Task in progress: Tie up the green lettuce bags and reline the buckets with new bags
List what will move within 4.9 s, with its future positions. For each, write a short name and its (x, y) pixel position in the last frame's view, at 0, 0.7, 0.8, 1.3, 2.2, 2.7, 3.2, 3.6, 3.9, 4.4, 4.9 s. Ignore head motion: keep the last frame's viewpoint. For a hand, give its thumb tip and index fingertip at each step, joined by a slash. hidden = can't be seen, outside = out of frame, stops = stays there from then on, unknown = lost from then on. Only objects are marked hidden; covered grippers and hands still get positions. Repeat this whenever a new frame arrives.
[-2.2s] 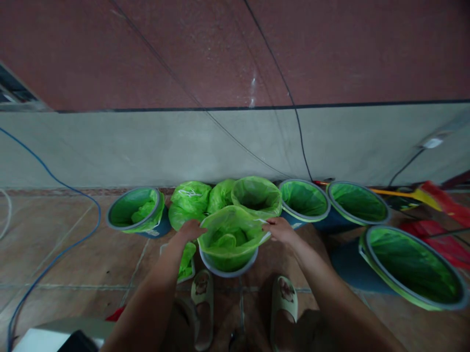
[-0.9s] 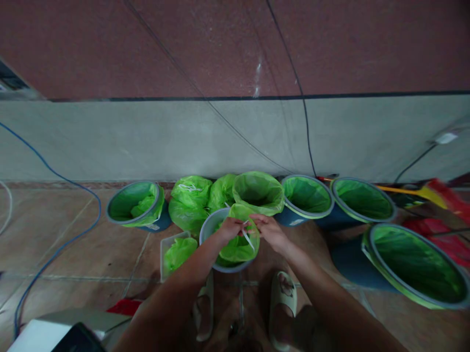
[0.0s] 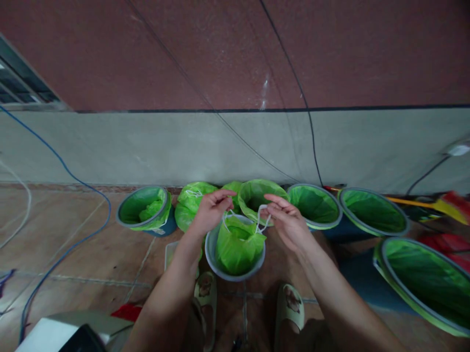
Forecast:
left hand: (234, 202)/(239, 198) (255, 228)/(259, 236) (254, 227)/(257, 236) unknown
right hand: (268, 209)/(266, 199) (267, 204)/(263, 208) (269, 203)/(266, 205) (270, 204)/(264, 200) (249, 238)/(257, 249) (255, 218)/(254, 225) (248, 228)/(244, 225) (254, 223)/(254, 226) (267, 224)/(265, 227) (251, 223)/(252, 225) (251, 222)/(252, 230)

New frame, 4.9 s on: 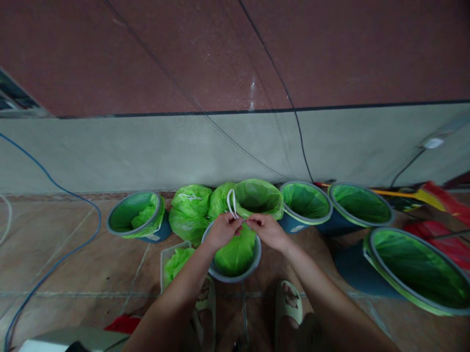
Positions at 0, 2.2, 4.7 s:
filled green drawstring bag: (235, 251) (225, 258) hidden
right hand: (245, 222)/(246, 229) (239, 249)/(232, 228) (195, 204)/(188, 206)

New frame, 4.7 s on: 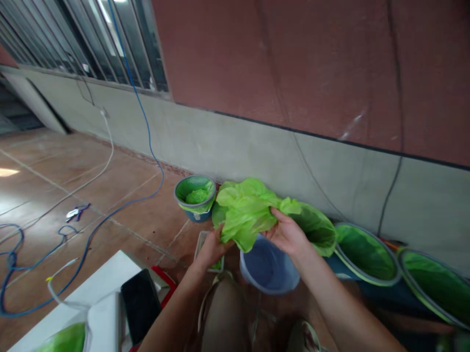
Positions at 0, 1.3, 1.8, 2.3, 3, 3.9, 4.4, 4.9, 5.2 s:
empty green bin liner: (248, 210) outside (363, 283) (314, 284) (280, 281) (352, 304) (415, 322) (310, 275) (302, 329)
left hand: (233, 242)/(231, 227) (256, 248)/(261, 249) (266, 262)/(278, 248) (291, 250)/(300, 238) (264, 265)/(275, 243) (259, 250)/(256, 232) (240, 215)/(247, 188) (220, 240)/(219, 226) (204, 230)/(202, 225)
right hand: (278, 206)/(269, 205) outside outside (345, 342)/(356, 310) (322, 278)/(312, 273) outside/(463, 338) unknown

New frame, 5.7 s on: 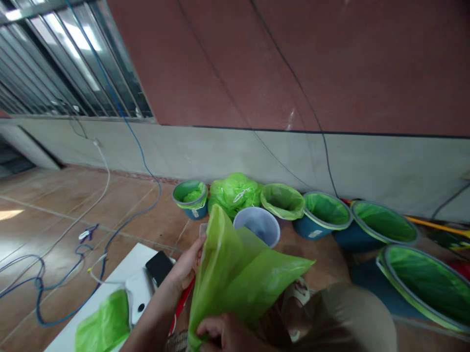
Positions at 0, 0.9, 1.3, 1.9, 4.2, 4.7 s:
empty green bin liner: (236, 276) (226, 291) (238, 269) (251, 238) (252, 222) (255, 227)

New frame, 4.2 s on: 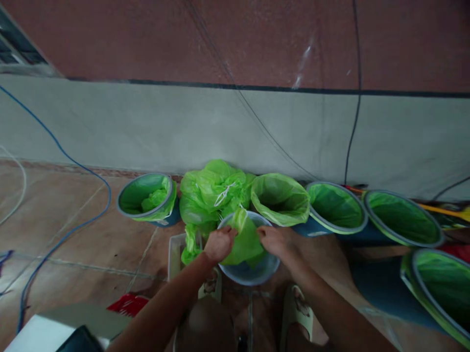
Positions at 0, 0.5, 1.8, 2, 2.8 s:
empty green bin liner: (242, 242) (245, 244) (247, 251) (247, 246) (251, 246)
left hand: (230, 239)/(234, 238) (244, 243)/(243, 253) (218, 246)/(224, 242) (202, 251)/(202, 239) (234, 218)/(229, 216)

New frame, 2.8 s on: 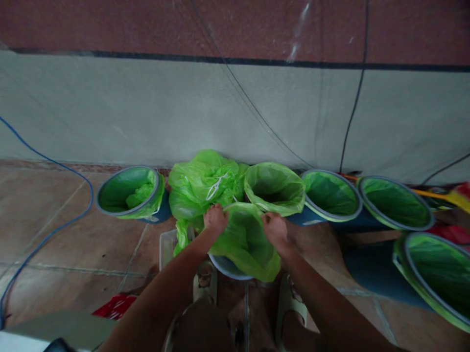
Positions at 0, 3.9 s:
empty green bin liner: (245, 241) (250, 259)
pale blue plastic bucket: (235, 258) (269, 282)
left hand: (227, 213)/(222, 211) (230, 236)/(229, 227)
right hand: (263, 216)/(264, 219) (283, 254)/(281, 250)

